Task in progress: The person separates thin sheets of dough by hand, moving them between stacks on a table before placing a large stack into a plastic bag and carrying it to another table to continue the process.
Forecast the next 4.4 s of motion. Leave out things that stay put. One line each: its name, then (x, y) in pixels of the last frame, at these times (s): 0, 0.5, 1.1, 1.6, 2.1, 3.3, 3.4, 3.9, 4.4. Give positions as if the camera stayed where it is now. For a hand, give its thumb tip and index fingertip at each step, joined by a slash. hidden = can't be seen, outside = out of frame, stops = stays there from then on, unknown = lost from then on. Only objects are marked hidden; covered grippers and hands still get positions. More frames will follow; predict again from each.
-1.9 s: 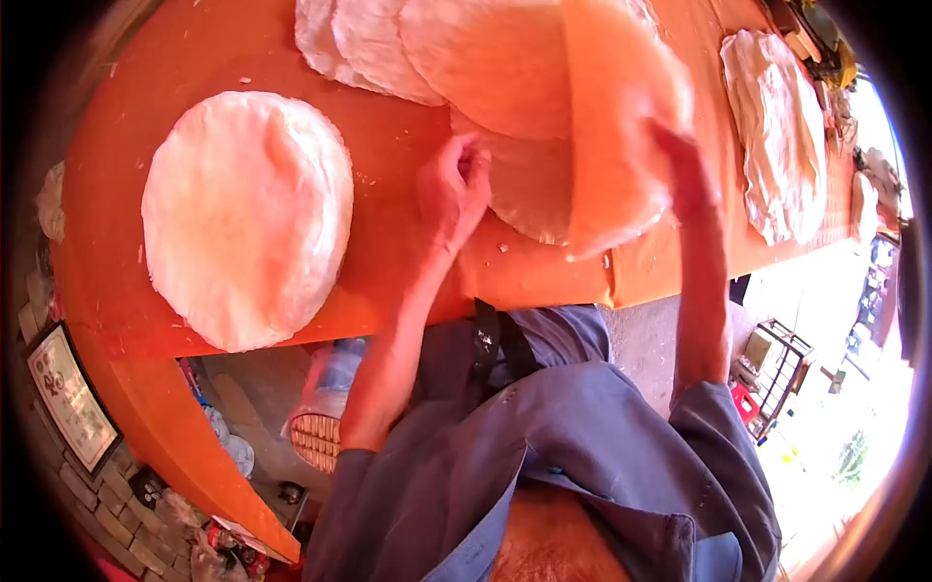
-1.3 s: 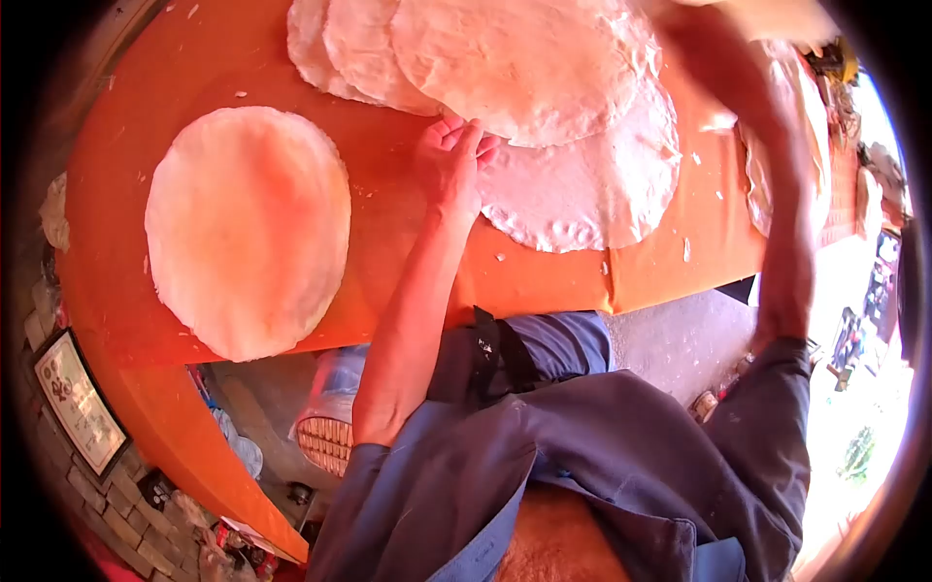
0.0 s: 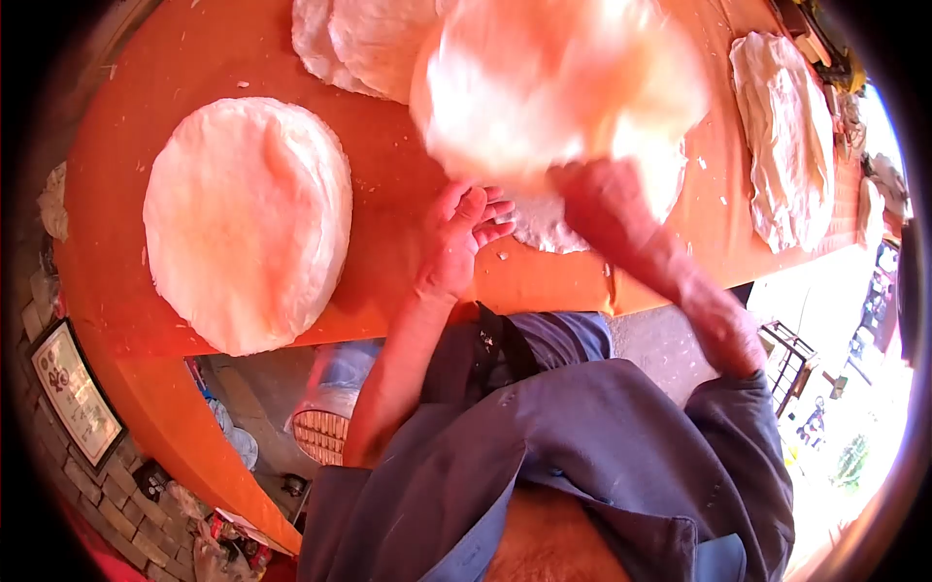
thin batch of round dough sheets: (556, 84) (577, 140) (500, 163) (499, 149) (493, 150) (235, 244) (232, 248) (238, 236) (237, 224)
left hand: (475, 191)/(485, 179) (528, 245)/(527, 193) (351, 221)/(379, 187) (405, 204)/(391, 184) (412, 219)/(397, 179) (201, 324)/(194, 312) (195, 329)/(187, 323) (195, 323)/(207, 293) (204, 349)/(209, 323)
right hand: (574, 193)/(565, 186) (492, 186)/(506, 157) (677, 142)/(650, 117) (611, 134)/(606, 122) (615, 126)/(609, 128) (296, 166)/(304, 144) (277, 153)/(293, 126) (276, 138)/(304, 123) (408, 137)/(419, 100)

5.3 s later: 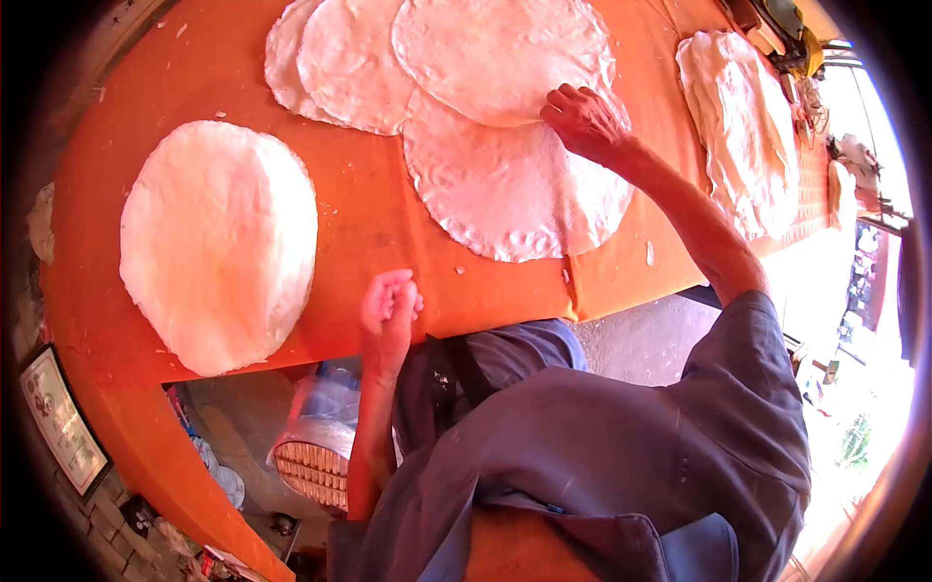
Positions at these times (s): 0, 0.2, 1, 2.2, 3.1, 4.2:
thin round dough sheet: (502, 51) (494, 25) (508, 12) (543, 159) (531, 154) (718, 134)
thin round dough sheet: (364, 61) (364, 61) (364, 61) (364, 61) (364, 61) (416, 53)
left hand: (408, 285)/(410, 276) (435, 252)/(437, 246) (463, 221)/(463, 230) (442, 203)/(431, 191) (431, 173)/(430, 174) (380, 92)/(385, 98)
right hand: (556, 122)/(554, 117) (595, 44)/(594, 39) (574, 13)/(559, 20) (627, 203)/(620, 191) (592, 194)/(630, 160) (794, 112)/(783, 99)

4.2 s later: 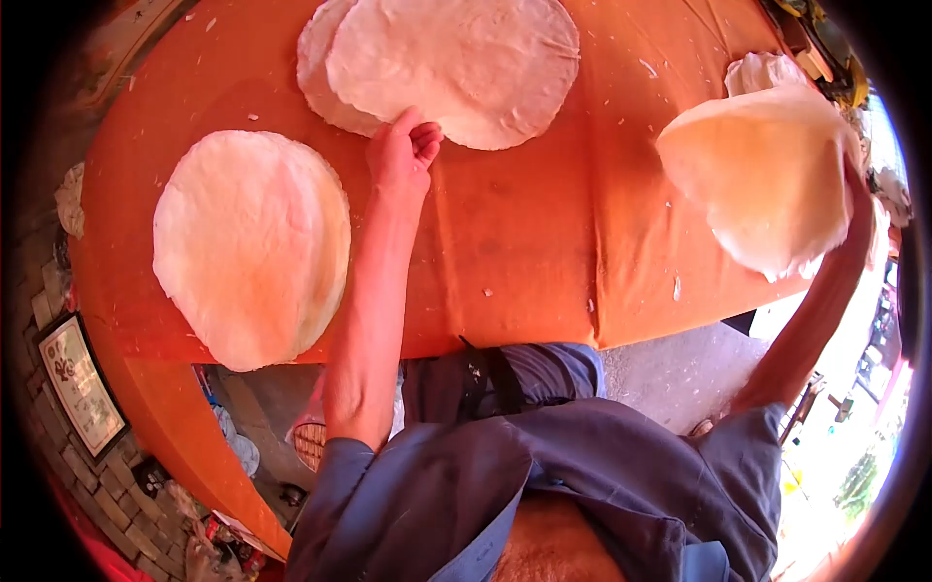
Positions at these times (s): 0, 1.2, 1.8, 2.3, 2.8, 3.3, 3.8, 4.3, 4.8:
thin round dough sheet: (760, 178) (482, 181) (712, 168) (757, 153) (506, 122) (487, 160) (488, 186) (476, 245) hidden
thin round dough sheet: (316, 70) (316, 70) (407, 64) (414, 56) (438, 207) (455, 251) (464, 226) (473, 202) (481, 180)
left hand: (414, 110)/(421, 116) (560, 273)/(556, 271) (379, 121)/(387, 127) (413, 106)/(403, 96) (471, 265)/(476, 259) (384, 213)/(393, 217) (430, 240)/(421, 228) (346, 254)/(357, 228) (392, 241)/(387, 227)
right hand: (840, 166)/(831, 150) (477, 281)/(472, 256) (823, 179)/(803, 157) (840, 132)/(829, 114) (550, 201)/(545, 203) (508, 251)/(504, 247) (438, 176)/(464, 161) (595, 172)/(557, 141) (592, 157)/(588, 159)

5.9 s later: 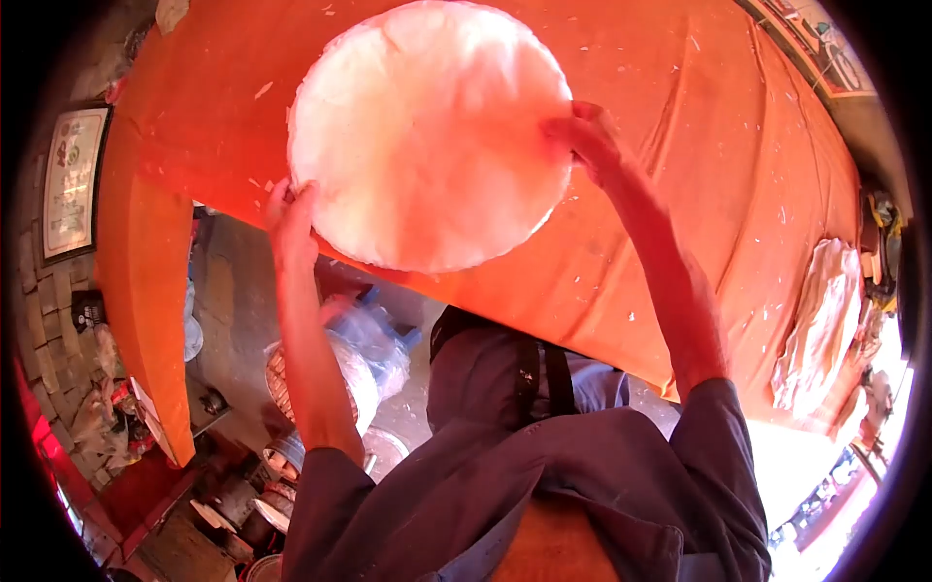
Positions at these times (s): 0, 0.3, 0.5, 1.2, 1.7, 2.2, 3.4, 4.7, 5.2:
thick stack of round dough sheets: (430, 143) (430, 143) (430, 143) (430, 143) (430, 143) (430, 143) (429, 146) (448, 152) (443, 144)
left hand: (312, 182)/(301, 171) (314, 184)/(299, 170) (300, 181)/(287, 174) (322, 180)/(336, 171) (380, 152)/(364, 105) (377, 150)/(350, 105) (328, 168)/(312, 154) (338, 198)/(338, 190) (340, 196)/(342, 189)
right hand: (547, 119)/(544, 123) (546, 111)/(563, 120) (559, 102)/(570, 99) (580, 119)/(566, 121) (465, 199)/(478, 137) (459, 87)/(470, 37) (406, 37)/(424, 23) (458, 50)/(470, 57) (467, 51)/(480, 53)

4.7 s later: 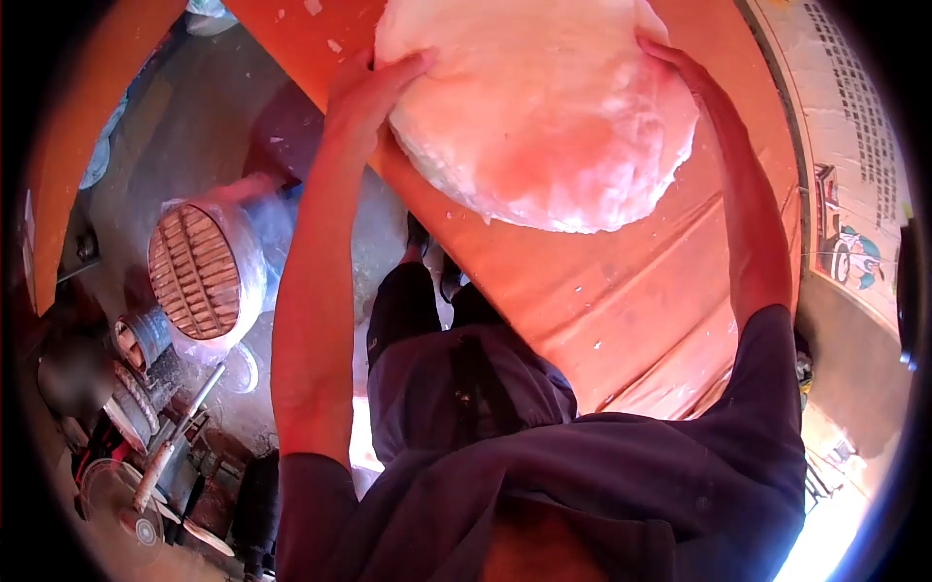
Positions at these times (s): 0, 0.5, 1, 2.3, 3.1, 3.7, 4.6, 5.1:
thick stack of round dough sheets: (536, 99) (537, 90) (538, 89) (593, 72) (605, 74) (601, 83) (529, 96) (533, 108)
round slatted bamboo rack: (194, 271) (194, 271) (194, 271) (198, 271) (177, 280) (208, 33) hidden hidden
left hand: (433, 55)/(421, 49) (430, 55)/(420, 53) (431, 58)/(414, 45) (237, 314)/(242, 310) (199, 327)/(201, 321) (192, 75)/(192, 64) (371, 89)/(396, 108) (384, 67)/(399, 82)
right hand: (642, 38)/(629, 47) (647, 45)/(636, 51) (668, 68)/(645, 50) (660, 55)/(650, 53) (655, 52)/(650, 51) (649, 46)/(647, 47) (646, 39)/(627, 48) (646, 39)/(628, 42)

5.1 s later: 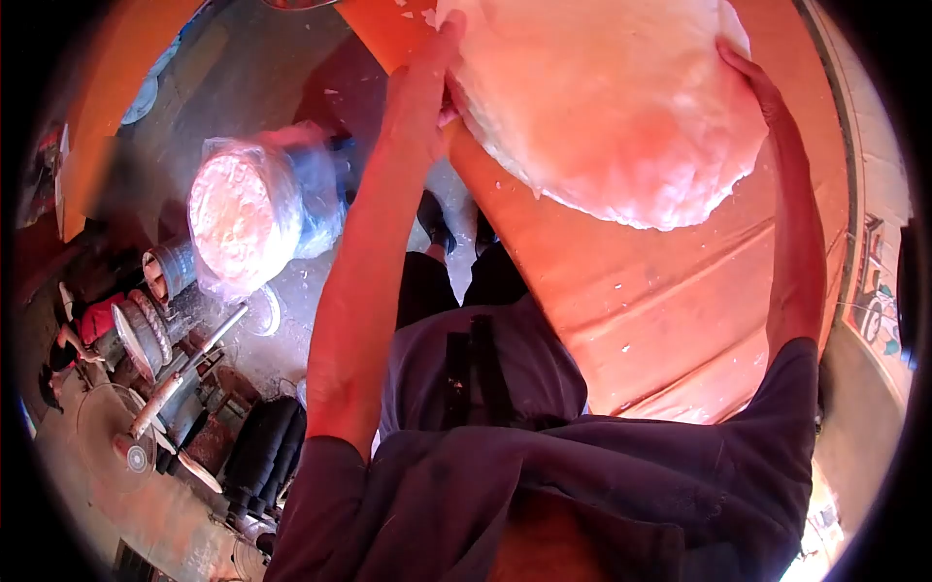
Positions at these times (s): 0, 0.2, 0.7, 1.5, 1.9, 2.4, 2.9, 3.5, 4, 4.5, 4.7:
thick stack of round dough sheets: (600, 90) (604, 86) (557, 181) (382, 189) (230, 231) (243, 226) (248, 227) (261, 219) stops
left hand: (448, 21)/(463, 40) (480, 34)/(475, 44) (439, 185)/(433, 164) (243, 278)/(255, 252) (185, 295)/(193, 277) (199, 279)/(209, 268) (194, 279)/(201, 271) (254, 293)/(255, 290) (218, 308)/(223, 303) (190, 285)/(193, 281) (196, 273)/(199, 268)
right hand: (723, 43)/(703, 43) (720, 42)/(705, 40) (701, 174)/(691, 163) (482, 100)/(500, 76) (191, 189)/(198, 172) (212, 179)/(226, 168) (276, 155)/(290, 144) (280, 199)/(287, 196) (236, 153)/(249, 151) (217, 147)/(229, 145) (206, 147)/(217, 144)

